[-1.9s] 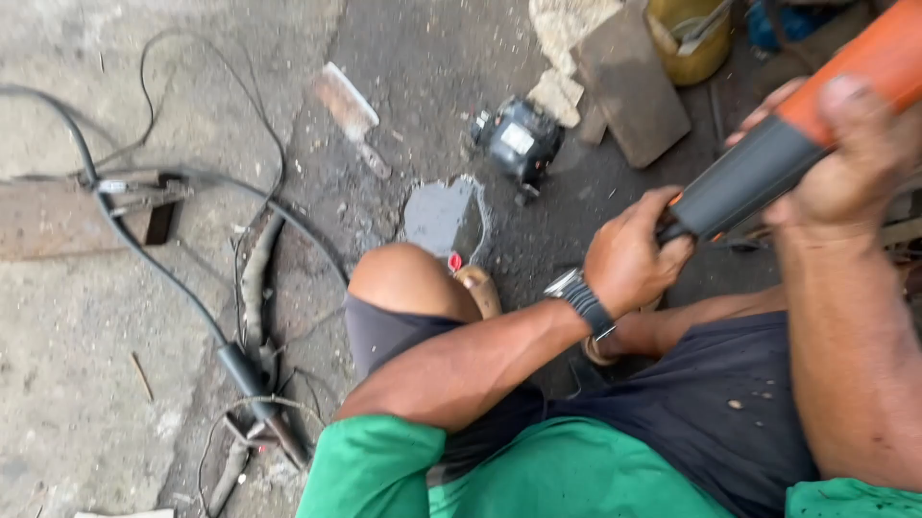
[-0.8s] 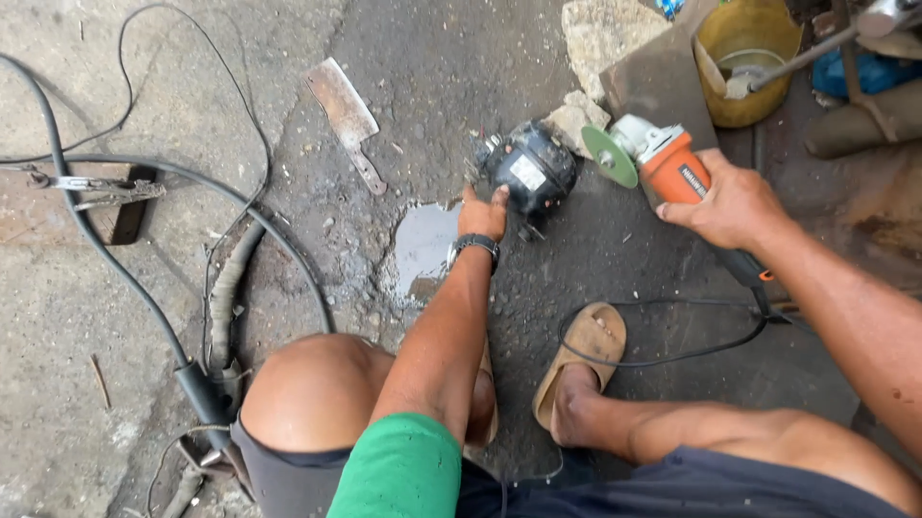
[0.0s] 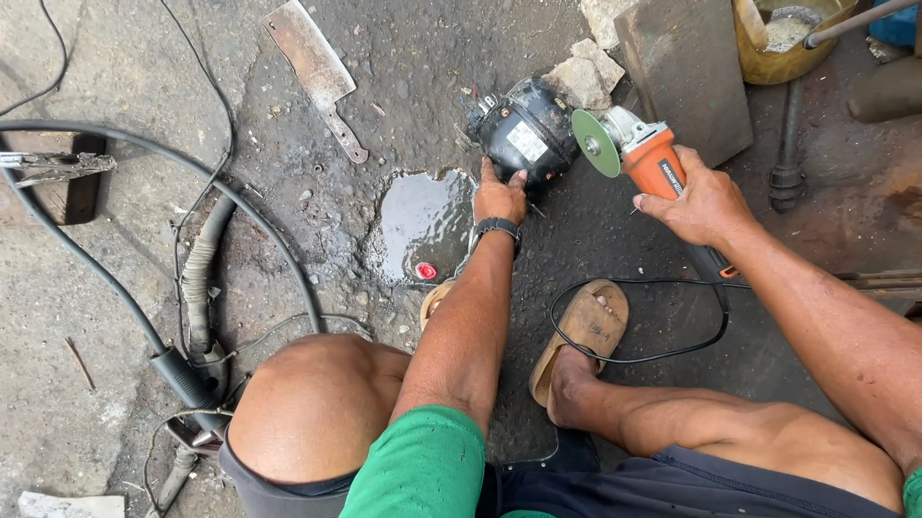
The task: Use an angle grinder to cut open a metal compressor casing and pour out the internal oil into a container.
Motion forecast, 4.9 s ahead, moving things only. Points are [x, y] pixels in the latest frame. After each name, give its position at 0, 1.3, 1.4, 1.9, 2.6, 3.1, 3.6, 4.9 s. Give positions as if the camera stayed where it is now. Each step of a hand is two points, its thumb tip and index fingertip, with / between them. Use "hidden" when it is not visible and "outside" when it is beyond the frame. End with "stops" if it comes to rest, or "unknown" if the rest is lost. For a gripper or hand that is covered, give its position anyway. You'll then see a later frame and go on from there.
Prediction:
orange angle grinder with green disc: [657, 170] [655, 163] [654, 163] [657, 161] [653, 166] [653, 164] [652, 164] [645, 150]
left hand: [523, 172]/[488, 160] [541, 171]/[484, 147] stops
right hand: [646, 204]/[671, 155] [637, 192]/[667, 142] [638, 193]/[667, 145] [640, 192]/[671, 137] [637, 197]/[661, 147] [638, 196]/[663, 144] [638, 198]/[663, 146] [633, 187]/[657, 136]

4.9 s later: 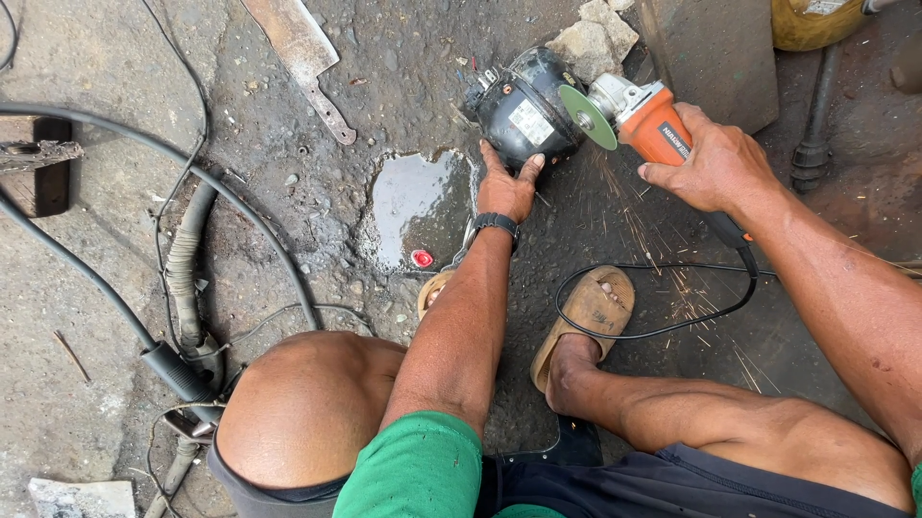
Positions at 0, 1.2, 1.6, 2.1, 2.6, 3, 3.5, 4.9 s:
orange angle grinder with green disc: [658, 131] [652, 119] [657, 124] [672, 151] [656, 124] [667, 141] [655, 124] [657, 125]
right hand: [644, 173]/[672, 115] [640, 162]/[667, 105] [645, 168]/[670, 109] [661, 189]/[684, 137] [645, 167]/[670, 109] [654, 181]/[679, 122] [643, 168]/[670, 103] [645, 169]/[673, 99]

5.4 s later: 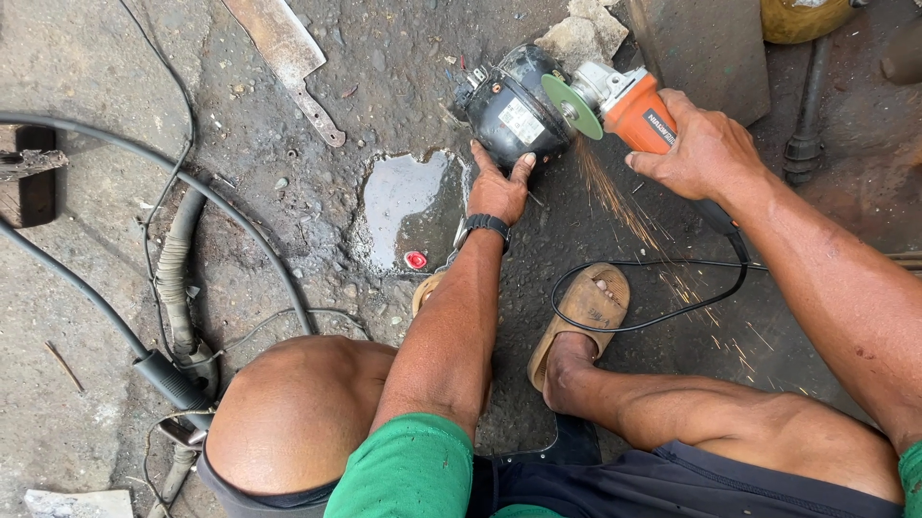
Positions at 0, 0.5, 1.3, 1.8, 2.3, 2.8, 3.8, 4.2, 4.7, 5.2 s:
orange angle grinder with green disc: [643, 118] [648, 125] [651, 131] [650, 130] [659, 144] [661, 146] [655, 136] [655, 135] [652, 134] [660, 160]
left hand: [530, 155]/[468, 140] [529, 154]/[468, 140] [530, 155]/[469, 140] [530, 155]/[469, 141] [530, 153]/[468, 141] [538, 169]/[482, 115] stops
right hand: [632, 162]/[660, 93] [636, 167]/[670, 90] [639, 173]/[668, 104] [640, 172]/[667, 104] [649, 185]/[671, 132] [649, 187]/[674, 132] [644, 178]/[672, 121] [645, 177]/[670, 120] [642, 177]/[670, 118] [650, 198]/[674, 152]

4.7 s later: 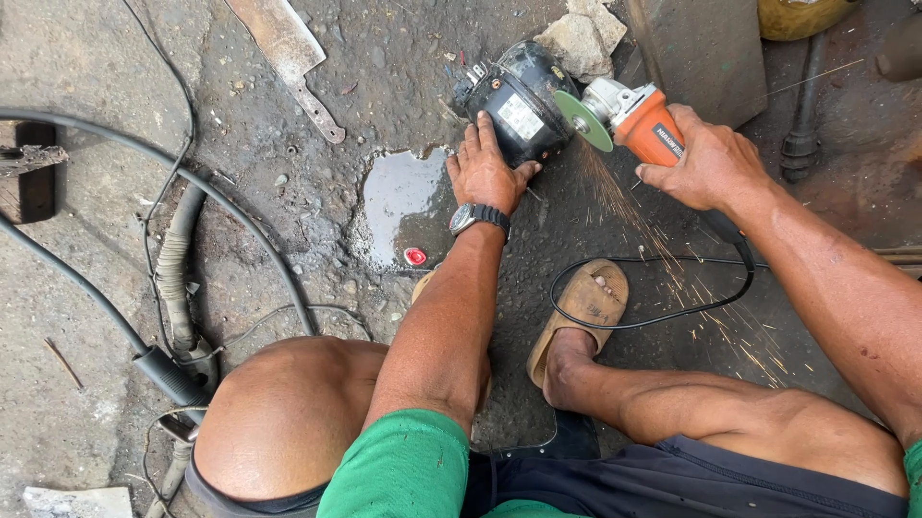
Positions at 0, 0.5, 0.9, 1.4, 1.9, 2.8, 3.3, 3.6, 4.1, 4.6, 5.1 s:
orange angle grinder with green disc: [651, 131] [659, 156] [657, 139] [659, 140] [658, 140] [656, 139] [660, 147] [661, 148] [659, 144] [652, 136] [659, 146]
right hand: [641, 173]/[668, 115] [649, 194]/[673, 149] [647, 180]/[669, 124] [649, 182]/[673, 128] [648, 181]/[673, 129] [646, 180]/[672, 128] [650, 186]/[674, 129] [649, 187]/[675, 132] [648, 184]/[674, 130] [642, 177]/[671, 120] [648, 185]/[674, 131]

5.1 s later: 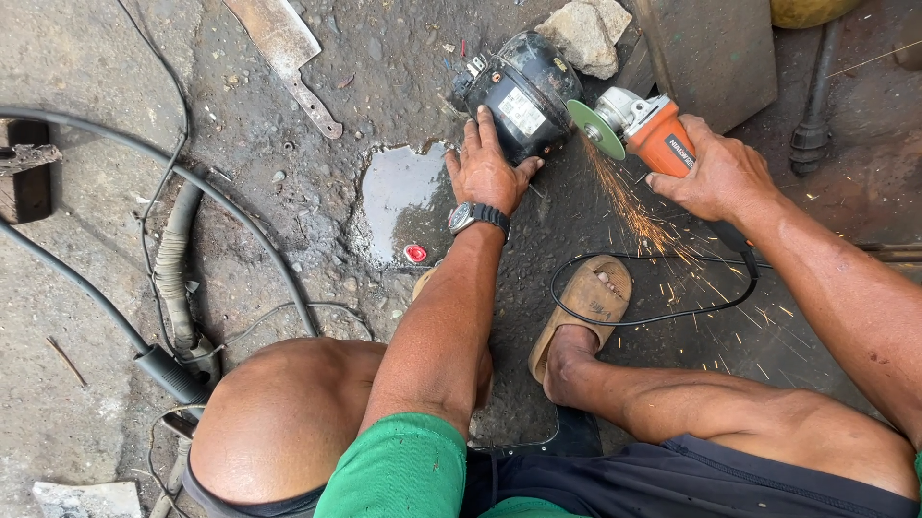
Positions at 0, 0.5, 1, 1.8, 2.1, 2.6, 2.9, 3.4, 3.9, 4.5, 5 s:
right hand: [652, 181]/[680, 125] [652, 183]/[680, 129] [648, 179]/[676, 122] [651, 183]/[677, 129] [653, 188]/[680, 135] [652, 186]/[677, 131] [656, 188]/[680, 138] [654, 189]/[679, 135] [656, 194]/[685, 152] [656, 193]/[684, 150] [648, 181]/[675, 129]

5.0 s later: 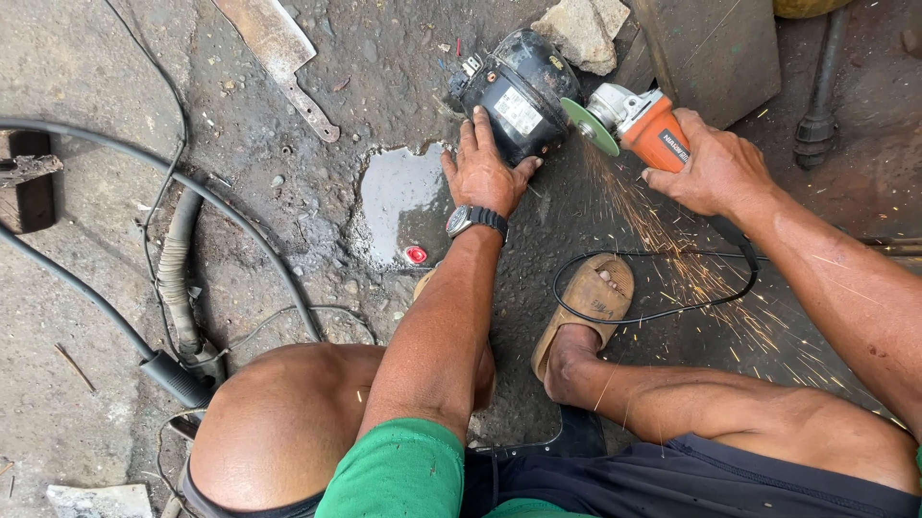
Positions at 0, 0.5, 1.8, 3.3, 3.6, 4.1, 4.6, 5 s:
orange angle grinder with green disc: [658, 137] [663, 143] [664, 151] [649, 113] [646, 108] stops
right hand: [648, 179]/[675, 125] [653, 183]/[677, 127] [655, 188]/[681, 139] [638, 158]/[670, 97] [634, 154]/[665, 84] stops

